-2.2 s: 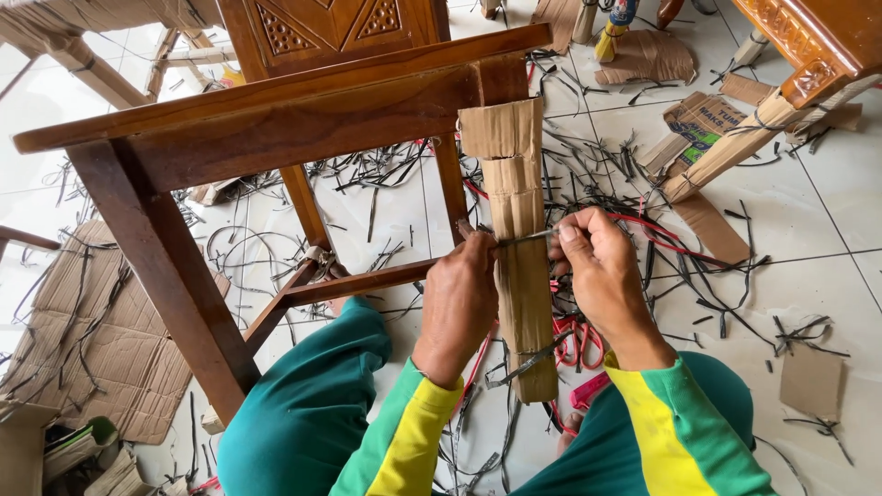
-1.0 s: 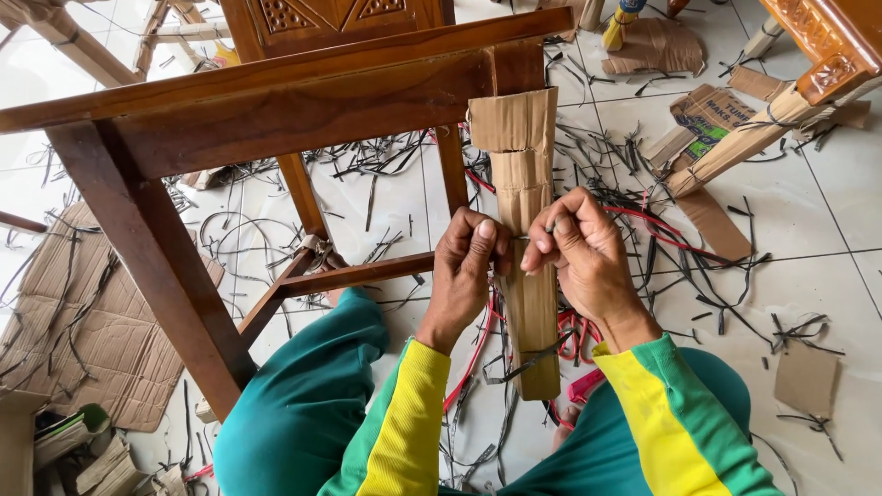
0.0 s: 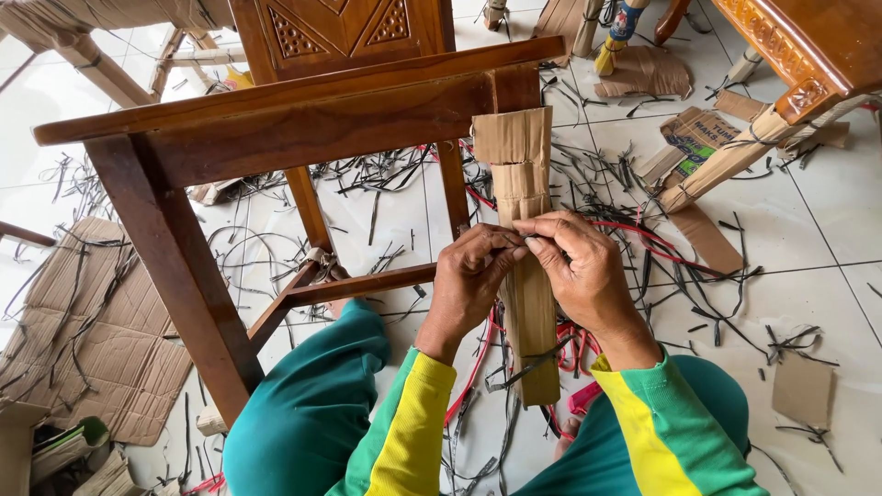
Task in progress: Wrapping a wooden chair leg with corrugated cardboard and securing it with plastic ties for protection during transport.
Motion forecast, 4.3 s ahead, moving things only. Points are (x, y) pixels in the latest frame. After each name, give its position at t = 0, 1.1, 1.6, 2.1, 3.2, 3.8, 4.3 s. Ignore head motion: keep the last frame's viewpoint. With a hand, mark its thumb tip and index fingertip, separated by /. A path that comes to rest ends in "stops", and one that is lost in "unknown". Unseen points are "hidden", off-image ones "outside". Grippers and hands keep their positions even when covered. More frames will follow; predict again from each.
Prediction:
short black plastic tie: (524, 241) (507, 231) (504, 237) (507, 239) (521, 243) stops
corrugated cardboard leg wrap: (525, 262) (525, 262) (525, 262) (525, 262) (525, 262) (533, 235) (543, 237)
left hand: (523, 251)/(523, 250) (508, 252)/(481, 213) (501, 244)/(493, 231) (507, 248)/(507, 243) (474, 168)/(464, 160) (492, 152)/(494, 167) (497, 153)/(527, 146)
right hand: (530, 235)/(517, 226) (519, 233)/(510, 229) (511, 238)/(511, 238) (511, 234)/(516, 235) (555, 162)/(576, 108) (539, 159)/(534, 132) (543, 177)/(535, 150)

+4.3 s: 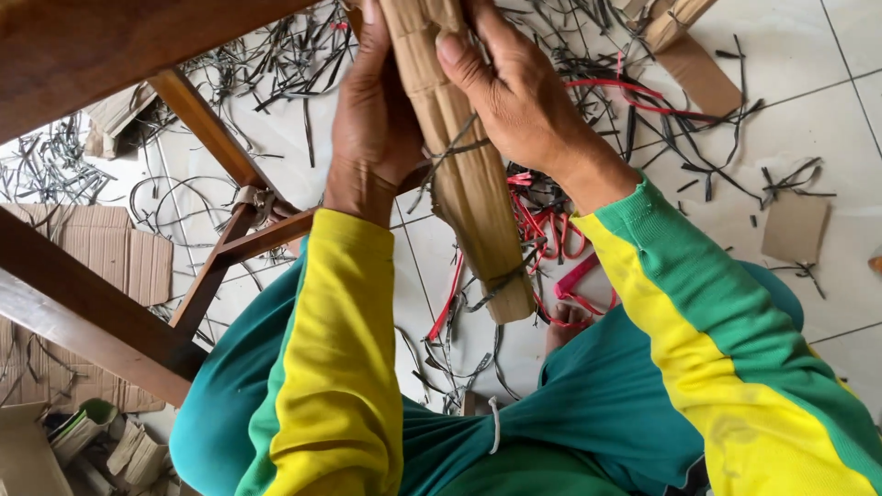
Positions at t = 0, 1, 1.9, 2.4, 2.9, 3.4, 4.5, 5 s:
long frayed black plastic tie: hidden hidden (583, 119) (499, 302) (540, 334) (465, 204) (490, 198) (538, 126)
corrugated cardboard leg wrap: (455, 145) (419, 190) stops
left hand: (372, 19)/outside (366, 90)/(344, 56) (499, 186)/(496, 145) (531, 256)/(507, 192) (510, 273)/(518, 330) (463, 209)/(454, 235) (388, 180)/(407, 203) (365, 186)/(375, 201)
right hand: (441, 46)/outside (580, 169)/(570, 158) (599, 133)/(581, 120) (535, 294)/(509, 306) (594, 306)/(563, 302) (541, 234)/(513, 239) (561, 172)/(551, 162) (688, 94)/(696, 96)

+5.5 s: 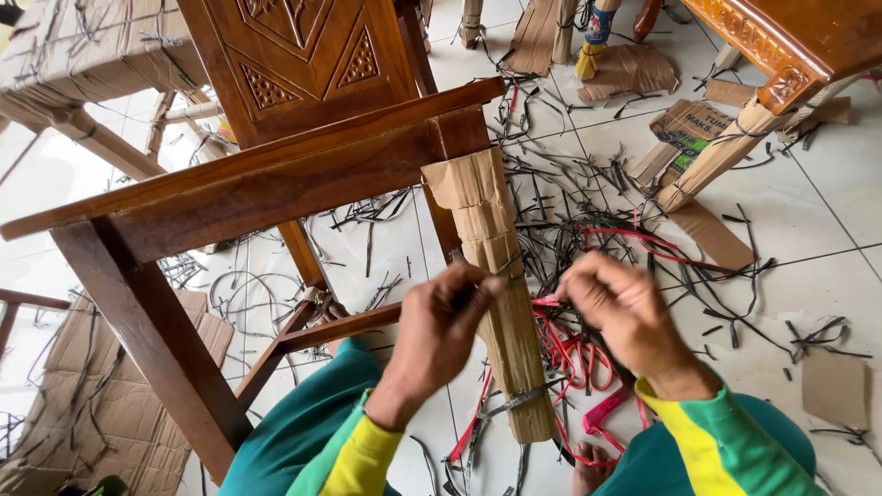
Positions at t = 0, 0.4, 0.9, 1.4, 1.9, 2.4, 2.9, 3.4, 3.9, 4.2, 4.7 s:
long frayed black plastic tie: (531, 276) (539, 235) (458, 212) (543, 208) (546, 244) (553, 249) (534, 249) (533, 263) (549, 266) (527, 268) (494, 223)
left hand: (498, 285)/(500, 292) (440, 238)/(457, 244) (467, 210)/(481, 223) (423, 210)/(430, 211) (463, 215)/(463, 209) (427, 203)/(429, 204) (487, 201)/(487, 198) (492, 199)/(489, 197) (493, 194)/(488, 200) (504, 194)/(507, 194) (507, 220)/(506, 213)
right hand: (575, 278)/(557, 291) (593, 202)/(583, 209) (517, 233)/(502, 230) (530, 163)/(531, 186) (504, 176)/(504, 173) (503, 178)/(502, 173) (487, 188)/(489, 176) (518, 197)/(512, 164) (538, 197)/(539, 175) (514, 214)/(523, 194) (489, 235)/(495, 220)

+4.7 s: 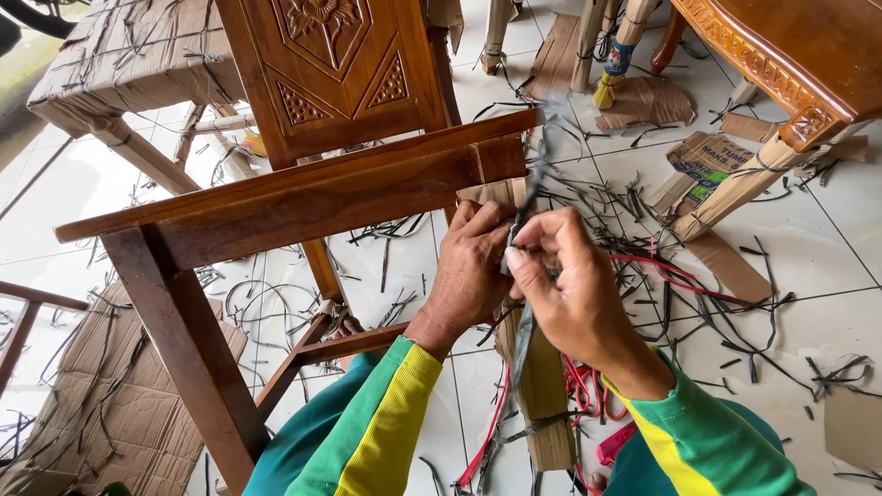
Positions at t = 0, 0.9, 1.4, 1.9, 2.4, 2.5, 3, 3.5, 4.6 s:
left hand: (530, 239)/(529, 233) (521, 216)/(523, 224) (527, 234)/(526, 234) (511, 233)/(519, 231) (519, 250)/(520, 246) (520, 246)/(519, 247) (515, 245)/(514, 245) (515, 247)/(514, 250) (504, 249)/(513, 247)
right hand: (515, 254)/(521, 239) (546, 215)/(544, 217) (529, 239)/(531, 243) (527, 225)/(528, 206) (526, 219)/(497, 210) (525, 218)/(502, 210) (533, 213)/(533, 211) (524, 216)/(531, 211) (541, 210)/(543, 214)

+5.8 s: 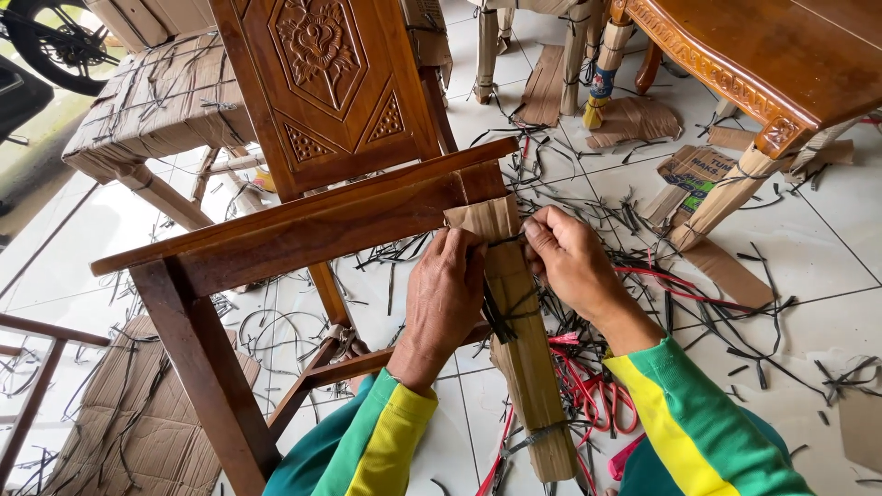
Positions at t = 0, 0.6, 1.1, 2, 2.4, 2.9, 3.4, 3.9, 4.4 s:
long frayed black plastic tie: (493, 276) (486, 271) (487, 277) (494, 287) (494, 287) (479, 289) (471, 303) (477, 296) (504, 268)
left hand: (482, 248)/(474, 249) (474, 250)/(472, 254) (485, 263)/(487, 262) (492, 263)/(490, 261) (486, 262)/(486, 259) (479, 270)/(482, 258) (489, 265)/(496, 262) (485, 258)/(488, 257) (475, 245)/(478, 249)
right hand: (529, 221)/(521, 236) (540, 215)/(534, 227) (517, 227)/(508, 242) (525, 224)/(518, 239) (524, 227)/(519, 241) (507, 242)/(504, 253) (500, 250)/(492, 248) (525, 238)/(514, 226) (514, 240)/(516, 241)

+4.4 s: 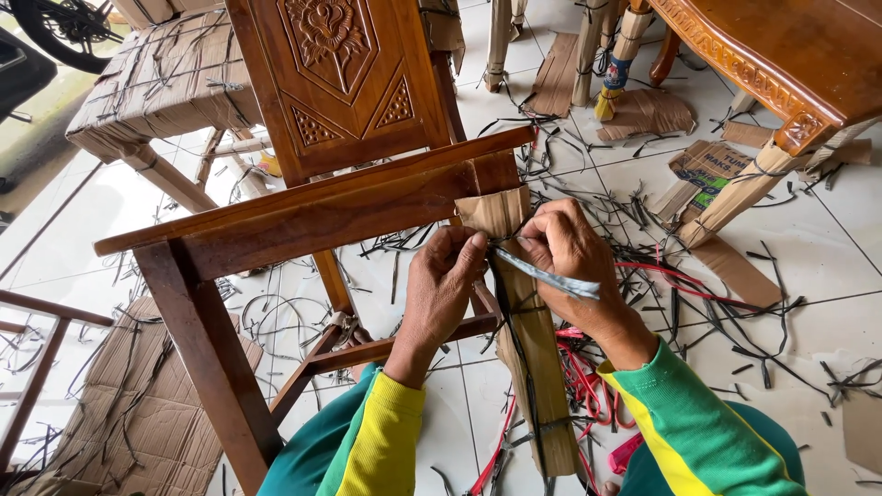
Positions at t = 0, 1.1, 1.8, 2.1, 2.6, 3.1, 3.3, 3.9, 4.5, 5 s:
long frayed black plastic tie: (513, 262) (591, 249) (617, 234) (604, 246) (619, 240) (521, 275) (499, 300) (490, 269) (495, 272) (496, 276)
left hand: (485, 237)/(487, 241) (505, 247)/(504, 236) (454, 262)/(458, 265) (445, 259)/(448, 257) (472, 276)/(473, 278) (498, 266)/(506, 255) (501, 267)/(509, 248) (500, 268)/(503, 283) (493, 273)/(500, 276) (465, 212)/(493, 263)
right hand: (524, 233)/(526, 235) (570, 222)/(573, 220) (605, 216)/(603, 212) (585, 235)/(584, 228) (613, 213)/(614, 204) (502, 279)/(504, 258) (489, 287)/(474, 279) (517, 268)/(495, 243) (524, 253)/(525, 262) (523, 252)/(524, 258)

